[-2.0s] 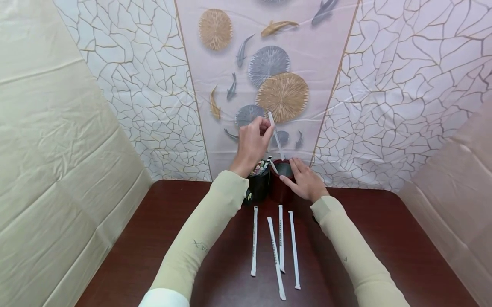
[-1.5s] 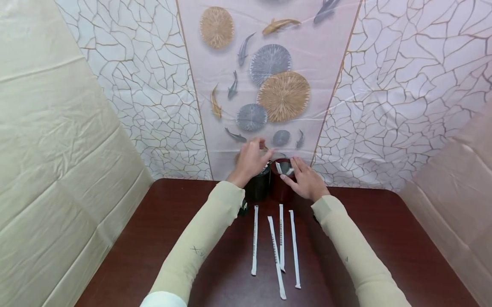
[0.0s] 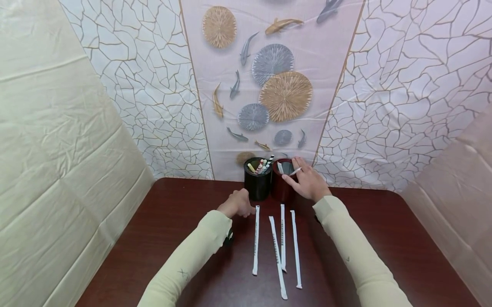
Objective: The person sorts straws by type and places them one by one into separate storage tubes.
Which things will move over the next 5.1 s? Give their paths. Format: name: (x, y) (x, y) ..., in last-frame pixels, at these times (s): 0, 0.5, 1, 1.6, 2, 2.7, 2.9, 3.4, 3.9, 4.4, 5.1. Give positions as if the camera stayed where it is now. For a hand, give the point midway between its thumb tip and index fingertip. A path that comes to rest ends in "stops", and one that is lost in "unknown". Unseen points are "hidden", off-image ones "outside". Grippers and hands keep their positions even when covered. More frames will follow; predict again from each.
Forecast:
white paper-wrapped straw: (256, 240) (256, 240) (257, 240) (259, 234) (260, 222) (252, 174) (248, 151) (260, 124) (276, 139) hidden hidden
left hand: (257, 212) (260, 217) (262, 218) (264, 213) (267, 198) (252, 156) (249, 137) (261, 112) (277, 126) (280, 137) (272, 167)

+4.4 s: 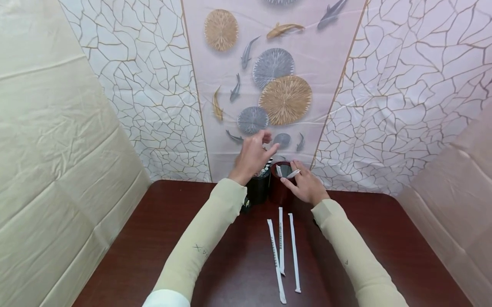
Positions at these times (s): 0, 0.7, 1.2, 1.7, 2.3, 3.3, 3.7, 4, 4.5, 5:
white paper-wrapped straw: (276, 261) (276, 261) (276, 261) (276, 261) (277, 261) (271, 254) (264, 238) (258, 221) (255, 179) (262, 135)
left hand: (280, 140) (272, 170) (272, 207) (273, 228) (276, 235) (274, 229) (268, 215) (264, 200) (258, 161) (262, 122)

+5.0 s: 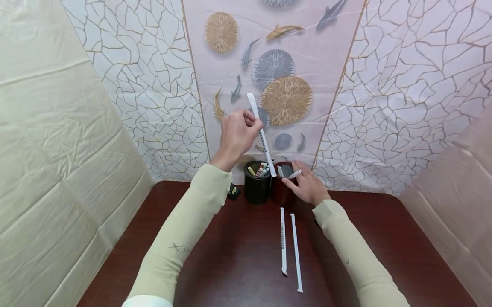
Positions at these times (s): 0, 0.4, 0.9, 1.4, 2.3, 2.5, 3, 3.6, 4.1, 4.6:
white paper-wrapped straw: (262, 136) (265, 127) (273, 145) (275, 152) hidden hidden hidden hidden hidden hidden
left hand: (262, 122) (266, 117) (273, 132) (277, 143) (280, 156) (280, 170) (282, 204) (285, 225) stops

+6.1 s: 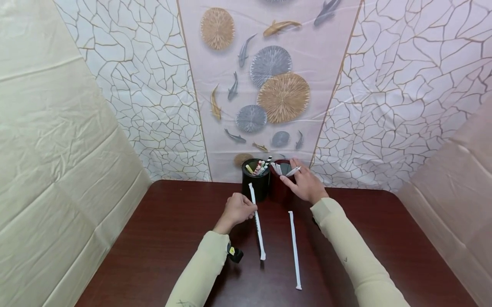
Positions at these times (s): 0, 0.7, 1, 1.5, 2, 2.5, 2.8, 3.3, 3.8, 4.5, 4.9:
white paper-wrapped straw: (258, 222) (251, 170) (255, 144) (272, 125) (280, 140) hidden hidden hidden hidden hidden hidden
left hand: (261, 208) (252, 159) (255, 134) (273, 119) (281, 134) (282, 142) (281, 146) (283, 177) (289, 205) (293, 229) (297, 228)

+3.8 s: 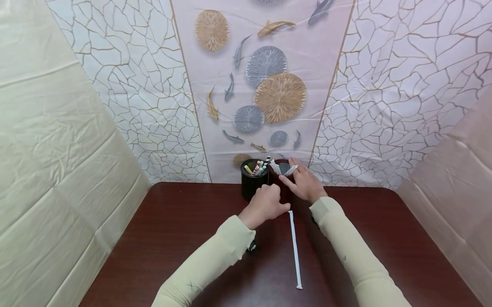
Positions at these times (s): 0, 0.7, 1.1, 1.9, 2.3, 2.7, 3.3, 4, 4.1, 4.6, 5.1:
white paper-wrapped straw: (294, 250) (294, 250) (295, 250) (292, 249) (288, 247) (280, 241) (264, 230) (253, 185) (254, 177) (262, 137) (274, 125)
left hand: (288, 205) (293, 228) (297, 228) (293, 230) (290, 227) (283, 223) (265, 212) (253, 171) (254, 162) (264, 128) (277, 119)

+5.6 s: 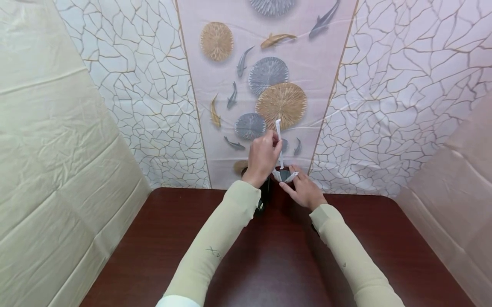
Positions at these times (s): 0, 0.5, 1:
white paper-wrapped straw: (280, 145) (279, 162) hidden
left hand: (284, 140) (283, 152) (270, 155)

